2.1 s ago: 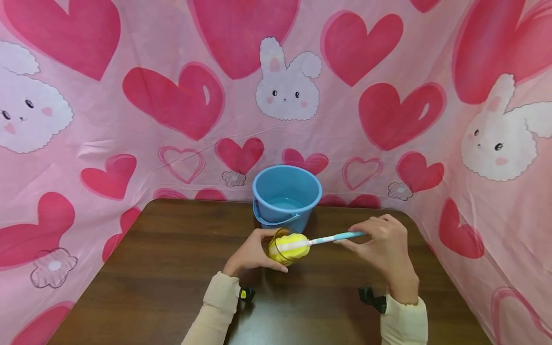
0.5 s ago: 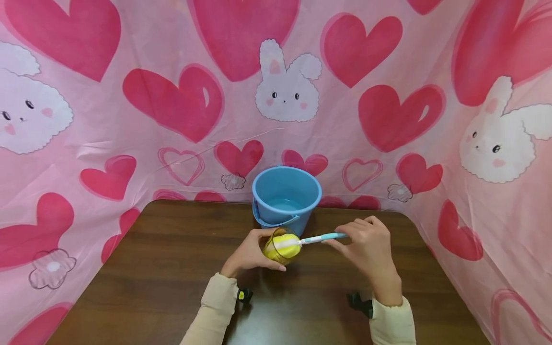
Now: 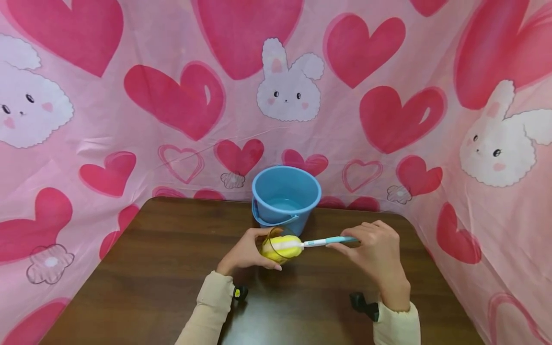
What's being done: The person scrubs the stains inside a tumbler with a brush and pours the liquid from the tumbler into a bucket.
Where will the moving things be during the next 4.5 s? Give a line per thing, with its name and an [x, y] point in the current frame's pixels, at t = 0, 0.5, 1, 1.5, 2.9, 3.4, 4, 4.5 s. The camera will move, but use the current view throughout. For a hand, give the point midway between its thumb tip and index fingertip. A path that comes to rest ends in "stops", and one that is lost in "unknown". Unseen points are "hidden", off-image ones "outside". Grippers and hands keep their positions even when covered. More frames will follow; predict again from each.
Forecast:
yellow sponge brush with teal handle: [308, 243] [313, 243] [308, 245] [311, 243] [310, 247] [316, 241] [305, 242] [318, 235]
right hand: [337, 243] [344, 242] [334, 243] [341, 243] [336, 246] [348, 241] [330, 241] [348, 233]

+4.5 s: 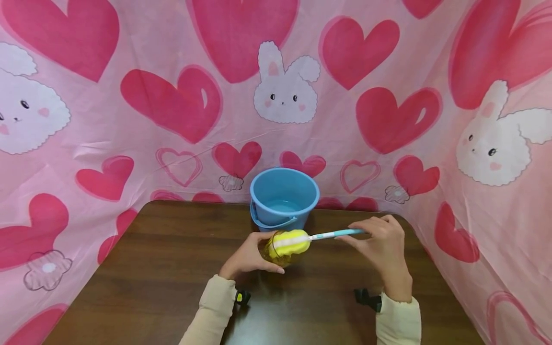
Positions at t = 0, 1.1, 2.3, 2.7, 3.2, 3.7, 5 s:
yellow sponge brush with teal handle: [316, 237] [307, 241] [300, 248] [314, 243] [303, 249] [311, 246] [314, 247]
right hand: [346, 234] [330, 238] [323, 247] [340, 241] [328, 246] [342, 245] [345, 245]

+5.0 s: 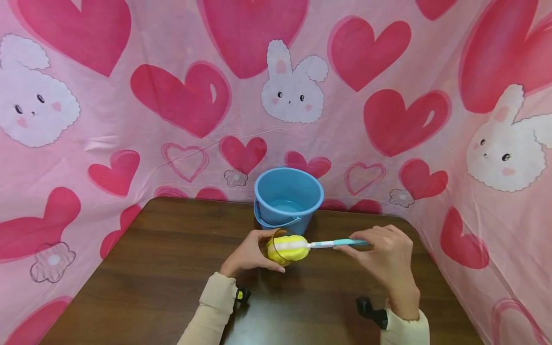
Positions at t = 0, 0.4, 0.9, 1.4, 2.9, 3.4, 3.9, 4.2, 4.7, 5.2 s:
right hand: [346, 244] [332, 243] [352, 238] [332, 242] [336, 245] [356, 239] [332, 243] [330, 247] [347, 243] [334, 244]

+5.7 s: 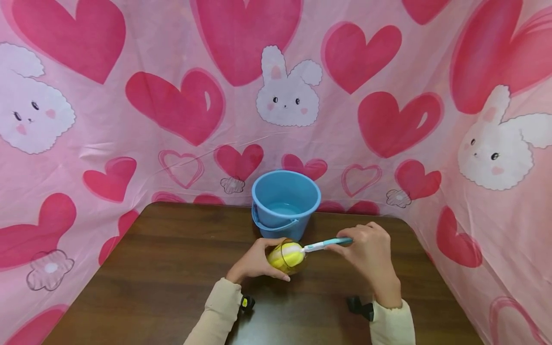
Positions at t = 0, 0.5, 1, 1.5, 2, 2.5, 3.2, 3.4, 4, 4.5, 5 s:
amber glass tumbler: [284, 256] [277, 254] [272, 251] stops
yellow sponge brush with teal handle: [309, 248] [320, 241] [305, 246] [305, 251] [313, 244] [302, 248] [313, 239] [311, 238] [303, 249] [311, 245] [307, 245]
left hand: [291, 261] [286, 257] [281, 254] [281, 256] [283, 257] [284, 258] [281, 253] stops
right hand: [333, 246] [351, 239] [332, 247] [331, 251] [341, 243] [324, 248] [342, 238] [340, 237] [328, 249] [340, 245] [335, 245]

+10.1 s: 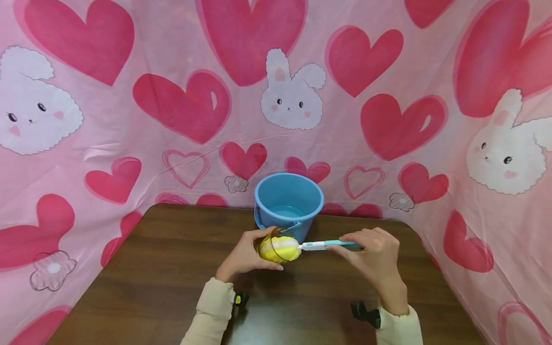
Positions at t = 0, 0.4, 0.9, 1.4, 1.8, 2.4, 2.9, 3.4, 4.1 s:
right hand: [337, 245] [340, 243] [344, 241] [337, 244] [340, 239] [329, 245] [333, 242] [332, 240] [324, 249]

